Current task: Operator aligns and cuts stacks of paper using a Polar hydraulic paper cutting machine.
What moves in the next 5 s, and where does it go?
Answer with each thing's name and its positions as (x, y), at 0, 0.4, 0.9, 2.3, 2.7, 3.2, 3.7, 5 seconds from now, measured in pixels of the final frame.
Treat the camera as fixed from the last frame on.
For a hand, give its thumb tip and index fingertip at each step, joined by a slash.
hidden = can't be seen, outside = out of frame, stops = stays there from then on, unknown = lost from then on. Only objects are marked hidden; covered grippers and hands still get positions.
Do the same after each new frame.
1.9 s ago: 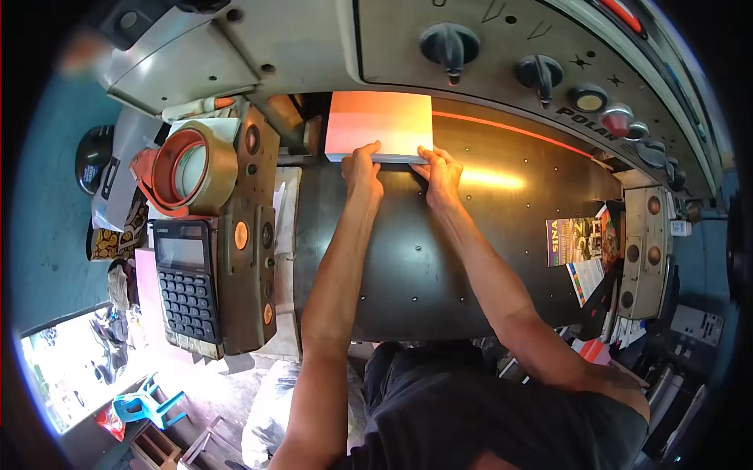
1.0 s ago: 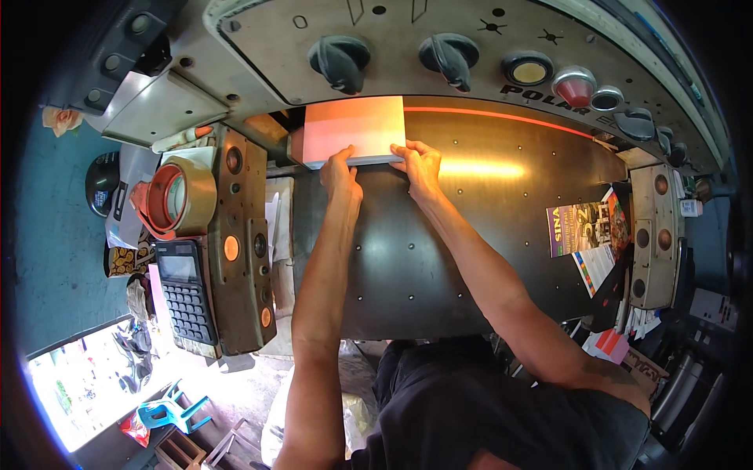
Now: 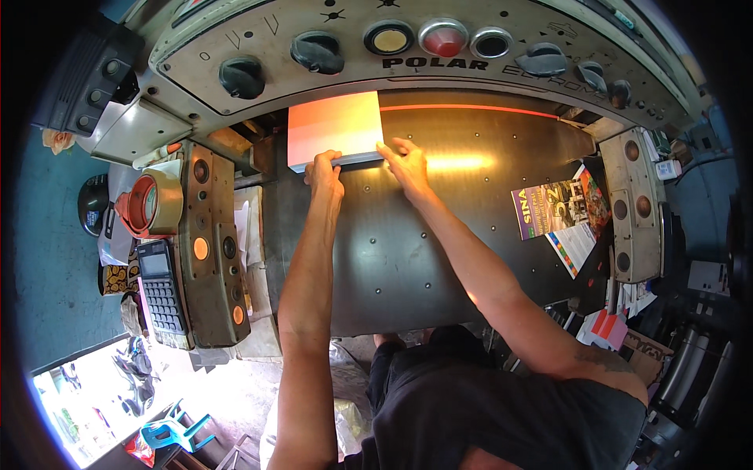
left hand: (336, 152)/(327, 155) (364, 159)/(339, 164) (364, 157)/(339, 166) (359, 158)/(336, 167) (359, 159)/(336, 167) (361, 160)/(336, 166) (352, 164)/(332, 159) (334, 341)/(341, 314)
right hand: (379, 147)/(398, 141) (458, 269)/(465, 263) (453, 281)/(465, 271) (495, 303)/(505, 297) (511, 294)/(500, 292) (521, 300)/(505, 295) (518, 317)/(523, 317) (555, 308)/(575, 283)

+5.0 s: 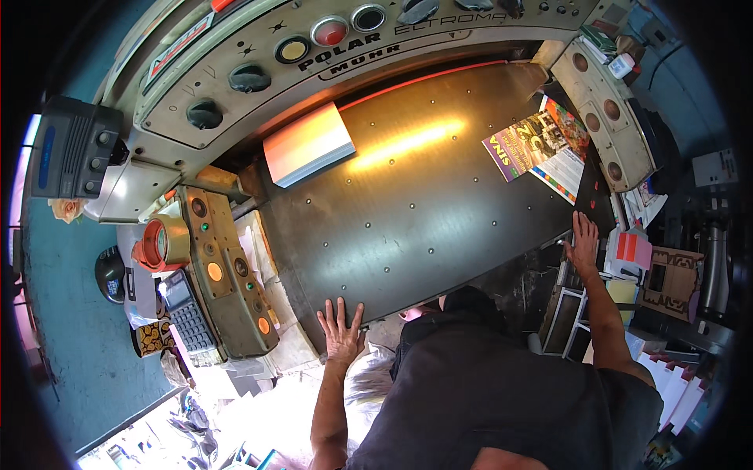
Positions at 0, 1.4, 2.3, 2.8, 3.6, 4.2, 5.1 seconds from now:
pink paper stack: (308, 146) (312, 148) (403, 255) (398, 271) (402, 264) (402, 250) (430, 234)
left hand: (363, 334)/(361, 305) (282, 168)/(264, 184) (391, 310)/(378, 298) (378, 270)/(366, 244) (386, 286)/(351, 265) (385, 254)/(374, 250) (412, 234)/(402, 228)
right hand: (568, 242)/(577, 210) (344, 157)/(367, 142) (433, 279)/(427, 268) (436, 263)/(429, 234) (435, 270)/(436, 230) (426, 251)/(432, 237) (461, 221)/(460, 213)

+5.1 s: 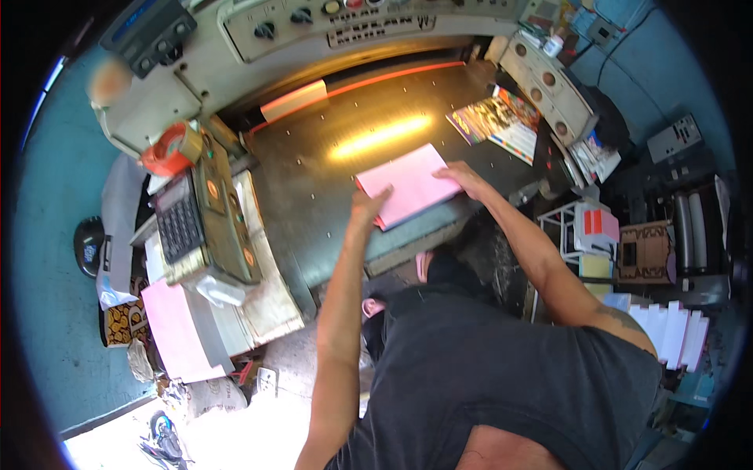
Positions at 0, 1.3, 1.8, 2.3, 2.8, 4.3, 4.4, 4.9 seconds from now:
pink paper stack: (408, 184) (417, 182) (417, 182) (417, 182) (417, 182) (404, 150) (401, 146) (383, 113)
pink paper stack: (293, 101) (330, 124) (327, 121) (311, 113) (297, 106) (292, 102) stops
left hand: (392, 184)/(382, 187) (358, 179)/(347, 170) (314, 158)/(296, 149) (280, 123)/(263, 123) (290, 122)/(254, 123) (388, 191)/(372, 170) (383, 183)/(370, 162) (340, 131)/(335, 112)
right hand: (434, 173)/(432, 173) (347, 94)/(356, 84) (364, 137)/(363, 121) (322, 107)/(323, 92) (325, 108)/(325, 90) (438, 158)/(437, 164) (434, 151)/(434, 157) (400, 150)/(403, 158)

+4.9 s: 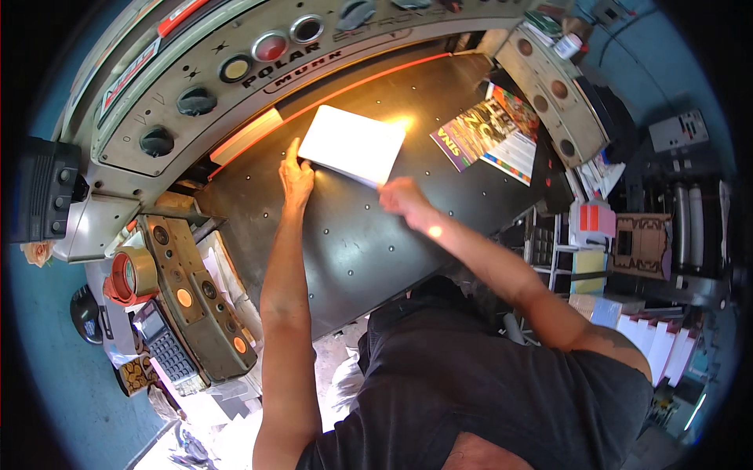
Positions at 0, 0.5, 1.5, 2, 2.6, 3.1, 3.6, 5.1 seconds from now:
pink paper stack: (353, 145) (314, 153) (363, 224) (359, 220) (360, 233) (363, 226) (359, 229) (354, 225)
left hand: (306, 165)/(297, 142) (328, 192)/(323, 198) (344, 236)/(326, 217) (351, 242)/(336, 198) (342, 251)/(313, 228) (360, 250)/(334, 226) (370, 246)/(344, 227) (341, 256)/(313, 234)
right hand: (377, 186)/(381, 193) (333, 115)/(342, 100) (397, 224)/(399, 215) (382, 229)/(371, 180) (404, 219)/(389, 195) (390, 228)/(362, 197) (380, 235)/(349, 214) (390, 221)/(375, 188)

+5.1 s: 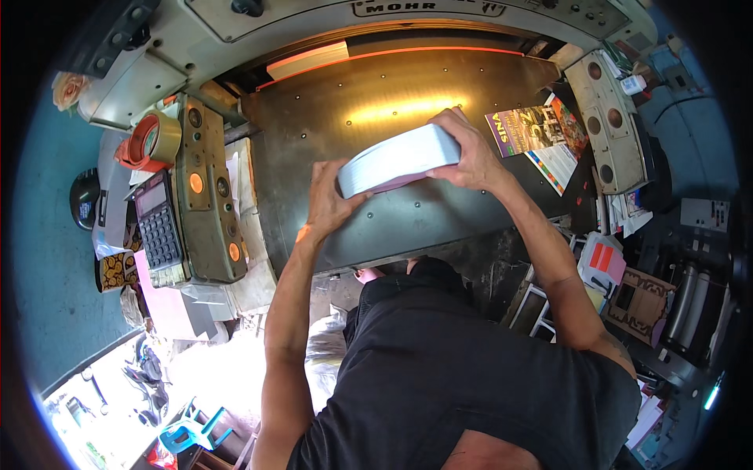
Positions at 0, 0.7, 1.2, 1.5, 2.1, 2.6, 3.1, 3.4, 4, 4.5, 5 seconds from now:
pink paper stack: (398, 160) (404, 154) (415, 150) (432, 132) (421, 141) (394, 75) (401, 60) hidden hidden hidden hidden
left hand: (368, 194)/(348, 164) (372, 181)/(358, 155) (394, 109)/(378, 98) (377, 115)/(366, 114) (411, 178)/(409, 182) (354, 72)/(344, 76) (293, 84)/(269, 84) (287, 87)/(270, 84) (281, 81)/(271, 81) (290, 79)/(270, 76) (293, 77)/(265, 74)
right hand: (432, 169)/(429, 132) (428, 155)/(417, 123) (452, 149)/(454, 144) (463, 144)/(461, 143) (449, 160)/(446, 162) (402, 88)/(401, 97) (394, 52)/(395, 60) (390, 42)/(393, 47) (396, 51)/(394, 53) (356, 49)/(352, 51) (385, 60)/(377, 63)

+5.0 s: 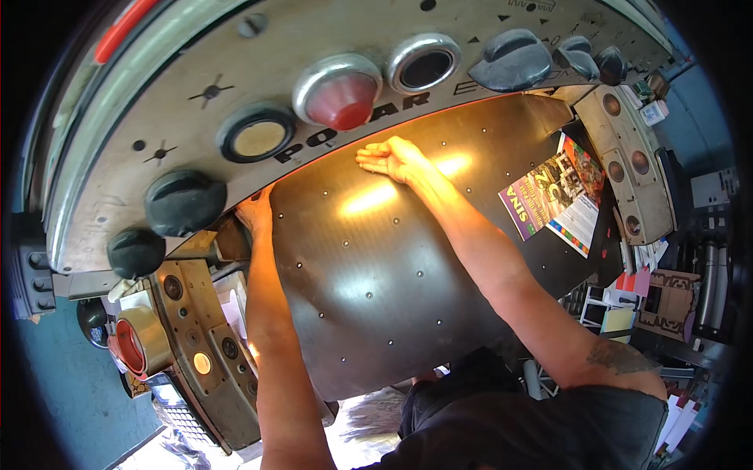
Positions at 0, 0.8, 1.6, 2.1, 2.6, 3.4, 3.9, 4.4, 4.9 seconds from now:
left hand: (271, 180)/(239, 180) (267, 185)/(243, 185) (275, 180)/(242, 191) (338, 145)/(326, 155) (338, 140)/(326, 154) (340, 140)/(329, 154) (340, 139)/(328, 152) (338, 140)/(327, 153) (334, 141)/(323, 152)
right hand: (370, 142)/(361, 146) (394, 125)/(413, 109) (387, 124)/(415, 103) (477, 357)/(479, 355) (530, 293)/(513, 289) (533, 295)/(513, 290) (535, 292)/(513, 285) (535, 293)/(513, 286) (530, 296)/(518, 297)

